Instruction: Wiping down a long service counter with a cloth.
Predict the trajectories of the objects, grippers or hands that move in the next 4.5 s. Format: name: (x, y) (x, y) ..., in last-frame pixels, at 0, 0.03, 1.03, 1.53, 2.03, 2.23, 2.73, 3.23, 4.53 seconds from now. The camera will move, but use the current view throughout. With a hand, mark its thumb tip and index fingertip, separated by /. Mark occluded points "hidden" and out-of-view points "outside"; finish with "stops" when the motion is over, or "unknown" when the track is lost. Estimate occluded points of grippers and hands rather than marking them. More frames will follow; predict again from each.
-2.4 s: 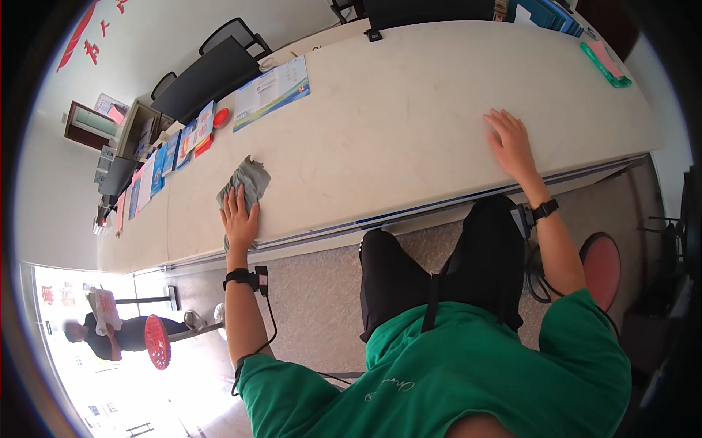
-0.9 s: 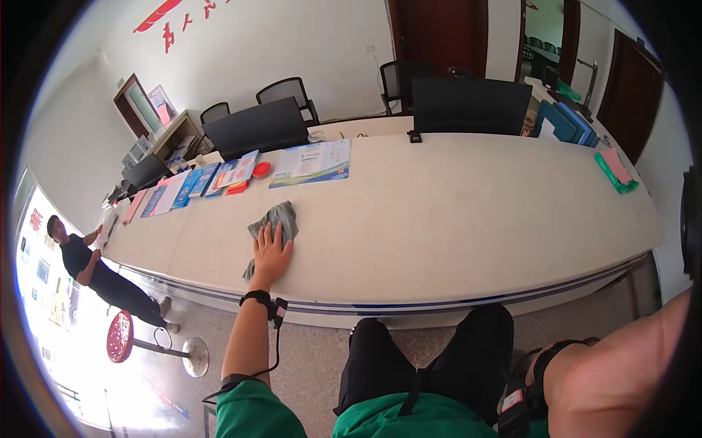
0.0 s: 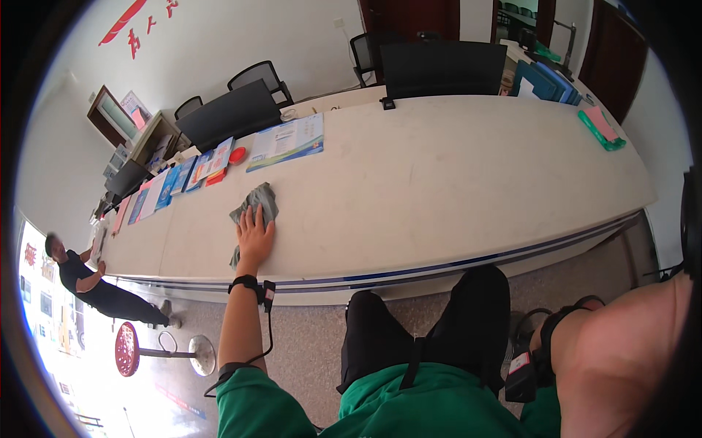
gray cleaning cloth: (254, 208) (255, 208) (273, 213) (407, 220) (421, 225) (410, 196) (421, 209) (405, 213) (430, 145)
left hand: (271, 224)/(258, 205) (271, 224)/(258, 205) (287, 236)/(278, 212) (434, 248)/(432, 216) (412, 208)/(402, 189) (397, 169)/(387, 161) (401, 232)/(396, 216) (368, 211)/(361, 193) (292, 246)/(278, 226)

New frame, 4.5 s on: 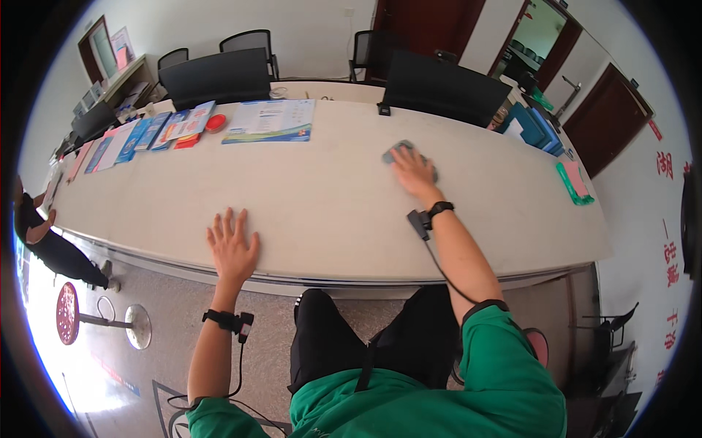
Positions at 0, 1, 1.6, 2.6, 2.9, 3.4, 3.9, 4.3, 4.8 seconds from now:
gray cleaning cloth: (408, 160) (511, 227) (312, 213) (421, 185) (368, 221) (517, 233) (381, 166) (401, 139) (400, 121)
left hand: (253, 235)/(241, 212) (249, 236)/(238, 213) (252, 231)/(240, 209) (263, 224)/(252, 202) (242, 233)/(232, 210) (242, 235)/(232, 212) (245, 237)/(235, 215) (248, 242)/(239, 217) (242, 250)/(232, 223)
right hand: (392, 166)/(393, 151) (497, 226)/(505, 215) (305, 230)/(299, 208) (410, 195)/(410, 178) (367, 238)/(361, 218) (509, 233)/(512, 221) (371, 178)/(368, 161) (391, 147)/(389, 133) (390, 123)/(389, 114)

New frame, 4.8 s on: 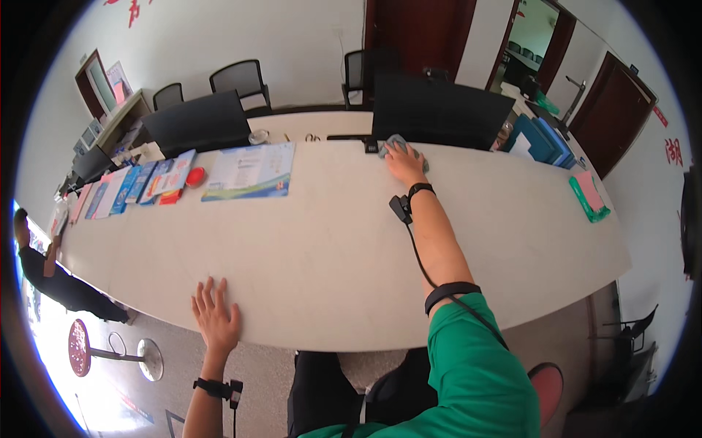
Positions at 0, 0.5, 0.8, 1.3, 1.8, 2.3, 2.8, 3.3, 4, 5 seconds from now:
gray cleaning cloth: (399, 152) (459, 170) (542, 231) (493, 220) (324, 260) (521, 264) (536, 251) (427, 186) (389, 278) (349, 308)
left hand: (234, 310)/(221, 283) (235, 305)/(223, 281) (238, 302)/(226, 278) (236, 297)/(225, 274) (233, 288)/(226, 266) (216, 279)/(212, 258) (228, 291)/(217, 272) (239, 295)/(224, 279) (237, 286)/(224, 271) (233, 282)/(221, 266)
right hand: (387, 156)/(387, 145) (448, 171)/(451, 160) (532, 232)/(539, 222) (474, 212)/(486, 206) (306, 285)/(300, 259) (517, 278)/(522, 260) (525, 253)/(533, 240) (408, 192)/(415, 176) (402, 294)/(385, 281) (351, 324)/(337, 310)

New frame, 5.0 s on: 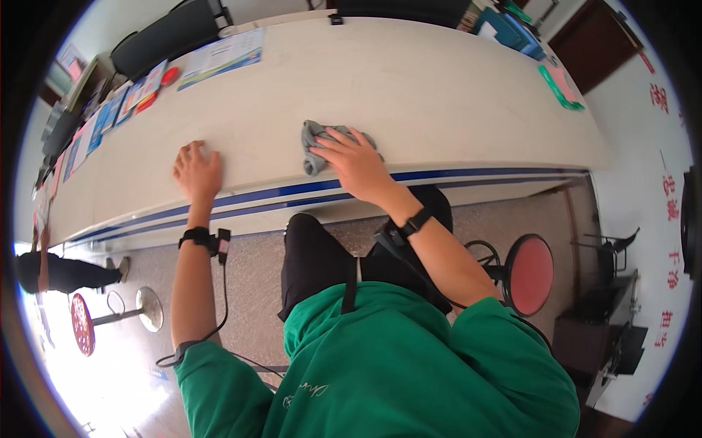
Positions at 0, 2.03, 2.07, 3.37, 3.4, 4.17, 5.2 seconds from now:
gray cleaning cloth: (327, 146) (468, 127) (462, 134) (352, 134) (348, 135) (466, 118) (489, 122)
right hand: (330, 162)/(315, 150) (463, 145)/(458, 132) (460, 143)/(455, 130) (328, 163)/(327, 142) (333, 162)/(332, 142) (450, 124)/(453, 112) (479, 125)/(485, 116)

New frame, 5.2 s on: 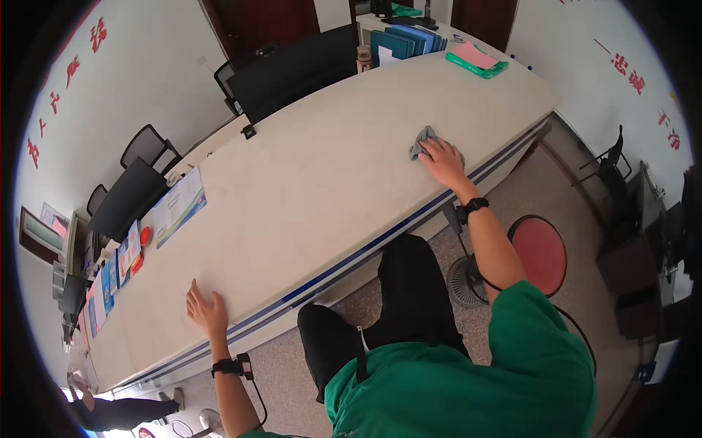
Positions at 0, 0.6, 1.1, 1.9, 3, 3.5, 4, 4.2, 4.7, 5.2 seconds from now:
gray cleaning cloth: (428, 147) (283, 241) (446, 156) (437, 143) (514, 125) (523, 100) (508, 93) (510, 99) (505, 125) (585, 167)
left hand: (212, 294)/(192, 280) (211, 283)/(192, 269) (211, 283)/(197, 273) (364, 156)/(356, 138) (366, 164)/(352, 147) (387, 164)/(366, 153) (386, 163)/(365, 154) (390, 159)/(373, 149) (406, 154)/(400, 141) (568, 58)/(561, 47)
right hand: (419, 156)/(422, 142) (272, 267)/(265, 248) (437, 167)/(436, 152) (422, 148)/(426, 135) (505, 129)/(509, 120) (516, 102)/(519, 95) (499, 95)/(497, 85) (503, 104)/(501, 92) (504, 133)/(499, 121) (587, 164)/(584, 158)

